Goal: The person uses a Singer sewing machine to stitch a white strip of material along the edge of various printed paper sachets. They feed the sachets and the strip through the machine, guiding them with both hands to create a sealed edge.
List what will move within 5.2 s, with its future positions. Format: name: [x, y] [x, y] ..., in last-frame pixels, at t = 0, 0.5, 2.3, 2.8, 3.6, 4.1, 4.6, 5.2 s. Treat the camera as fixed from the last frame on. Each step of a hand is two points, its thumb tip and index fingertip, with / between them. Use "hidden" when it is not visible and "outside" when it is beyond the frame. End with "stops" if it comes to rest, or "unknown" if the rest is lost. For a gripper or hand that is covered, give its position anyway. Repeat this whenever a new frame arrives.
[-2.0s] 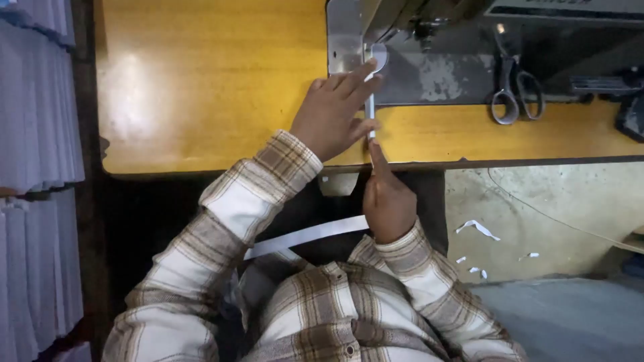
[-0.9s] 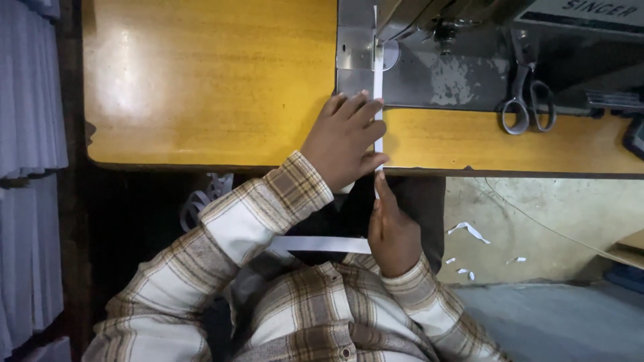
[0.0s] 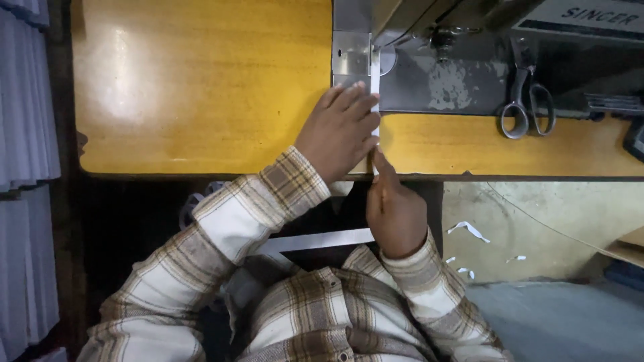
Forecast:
white ribbon strip: [375, 129] [375, 138] [382, 124] [395, 135] [384, 131] [388, 142] stops
red tomato paste sachet card: hidden hidden hidden hidden [285, 87] [318, 150] [316, 138] [316, 134]
right hand: [379, 180]/[376, 150] [380, 209]/[374, 174] [387, 200]/[386, 171] [392, 200]/[396, 175] [387, 204]/[391, 170] [404, 207]/[394, 175] [394, 208]/[393, 176] [381, 217]/[389, 184]

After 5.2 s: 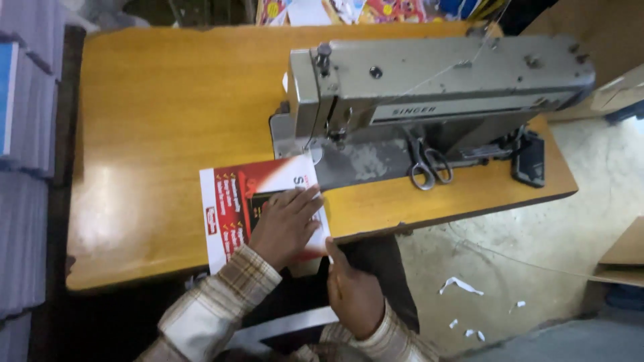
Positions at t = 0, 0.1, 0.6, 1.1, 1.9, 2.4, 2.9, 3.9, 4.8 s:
white ribbon strip: [321, 209] [321, 209] [320, 213] [324, 215] stops
black smartphone: [529, 160] [529, 160] [529, 160] [529, 160] [529, 160] [529, 160] [529, 160] [531, 158] [533, 147]
left hand: [320, 223]/[323, 200] [326, 228]/[323, 202] [329, 236]/[321, 205] stops
right hand: [332, 272]/[330, 241] [332, 272]/[329, 241] [337, 277]/[330, 250] [336, 278]/[331, 251] outside outside outside [518, 172]/[558, 161] [480, 213]/[483, 198]

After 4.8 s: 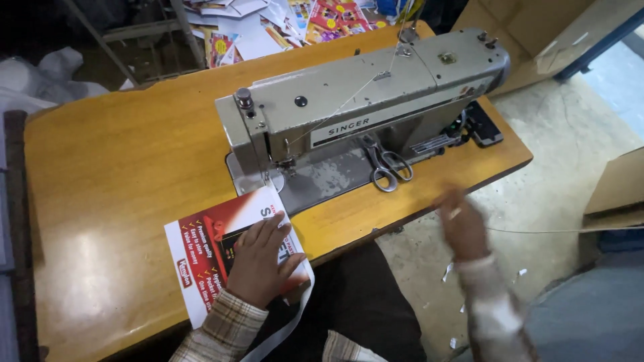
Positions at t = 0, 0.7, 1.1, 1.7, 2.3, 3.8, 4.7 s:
white ribbon strip: [297, 241] [293, 240] [293, 238] [292, 234] [287, 234] [281, 220] [281, 215]
red tomato paste sachet card: [238, 256] [233, 255] [232, 256] [230, 256] [228, 254] [207, 194] [200, 178]
left hand: [303, 255]/[289, 226] [301, 254]/[289, 228] [301, 253]/[289, 228] [301, 254]/[289, 230] [301, 259]/[286, 231] [269, 213]/[273, 205] [278, 212]/[281, 204]
right hand: [443, 202]/[443, 187] [313, 292]/[307, 258] [315, 294]/[309, 257] [317, 300]/[306, 265] [319, 297]/[303, 266] [285, 228]/[276, 214] [284, 225]/[282, 211]

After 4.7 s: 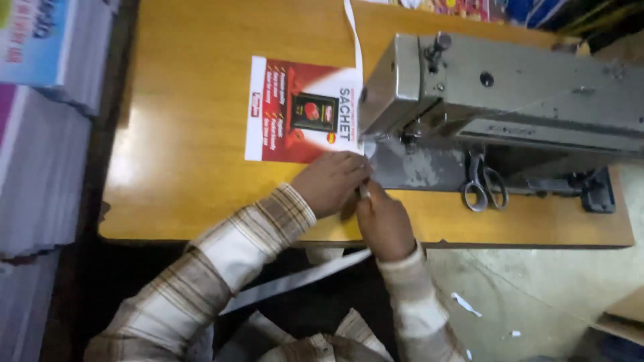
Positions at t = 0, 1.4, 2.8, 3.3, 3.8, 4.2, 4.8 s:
white ribbon strip: [363, 186] [362, 211] [364, 201] [363, 202] [364, 206] [364, 213] [366, 220]
red tomato paste sachet card: [305, 113] [304, 123] stops
yellow and blue Zesta card: [32, 35] hidden hidden hidden [34, 128] [293, 231] [307, 239]
left hand: [363, 181]/[367, 175] [374, 194]/[369, 173] [279, 181]/[289, 155] unknown
right hand: [364, 197]/[363, 182] [366, 265]/[363, 236] [363, 273]/[365, 245] [363, 279]/[365, 249] [365, 282]/[365, 253] [373, 279]/[369, 249] [378, 280]/[372, 249]

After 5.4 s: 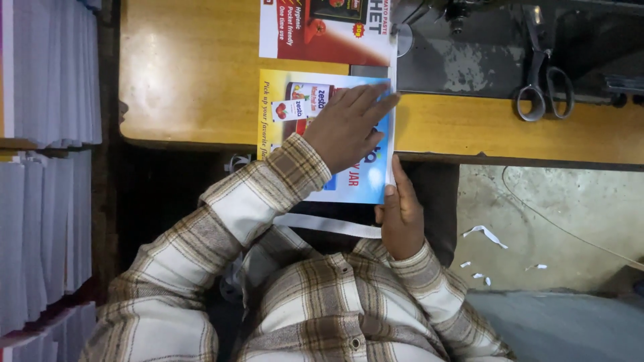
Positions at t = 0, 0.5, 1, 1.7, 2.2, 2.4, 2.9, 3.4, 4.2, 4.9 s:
white ribbon strip: [391, 126] [392, 119] [392, 113] [391, 102] [391, 101] [391, 98] [391, 103] [391, 104] [391, 89] [392, 68]
yellow and blue Zesta card: [324, 137] [324, 134] [324, 123] [322, 94] [324, 67] [325, 62] [326, 63] [326, 61] [324, 31] outside
left hand: [382, 132]/[397, 101] [400, 141]/[395, 107] [401, 132]/[396, 98] [394, 106]/[392, 73] [393, 109]/[385, 89] [395, 110]/[388, 84] [391, 112]/[389, 92] [373, 124]/[386, 123] [373, 90]/[386, 91] [381, 50]/[388, 51]
right hand: [394, 190]/[397, 160] [389, 187]/[388, 156] [390, 175]/[387, 143] [390, 157]/[394, 129] [388, 167]/[393, 136] [389, 163]/[394, 132] [391, 168]/[394, 139] [394, 170]/[388, 135] [399, 124]/[390, 95] [398, 91]/[392, 64]

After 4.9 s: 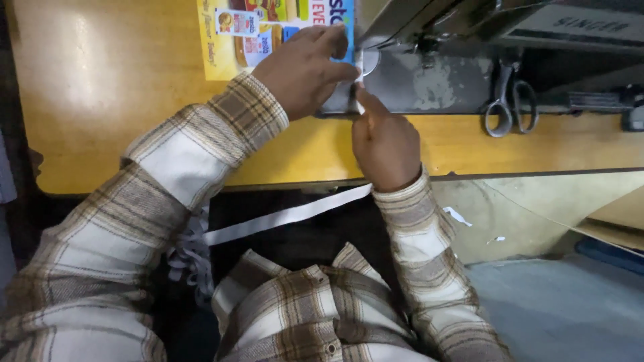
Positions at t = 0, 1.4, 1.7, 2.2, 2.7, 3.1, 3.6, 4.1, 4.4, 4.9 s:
white ribbon strip: [359, 96] [365, 135] [364, 135] [364, 123] [363, 132] [362, 136] [364, 147] [369, 150] [367, 146] [365, 141]
yellow and blue Zesta card: [277, 22] [280, 1] [278, 7] stops
purple and orange Kadogo card: hidden hidden hidden outside outside outside [282, 174] [297, 177] [294, 167] [293, 157]
left hand: [346, 78]/[353, 78] [375, 113]/[362, 98] [373, 115]/[364, 99] [366, 191]/[367, 178] outside outside [358, 203]/[349, 198] [372, 206]/[355, 173] [360, 150]/[359, 124] [360, 139]/[360, 116]
right hand: [366, 120]/[358, 89] [374, 195]/[372, 159] [369, 198]/[369, 162] [370, 213]/[370, 186] [367, 213]/[373, 181] [366, 217]/[372, 187] [373, 219]/[374, 180] [396, 220]/[379, 181] [377, 217]/[377, 181] [373, 221]/[372, 188]

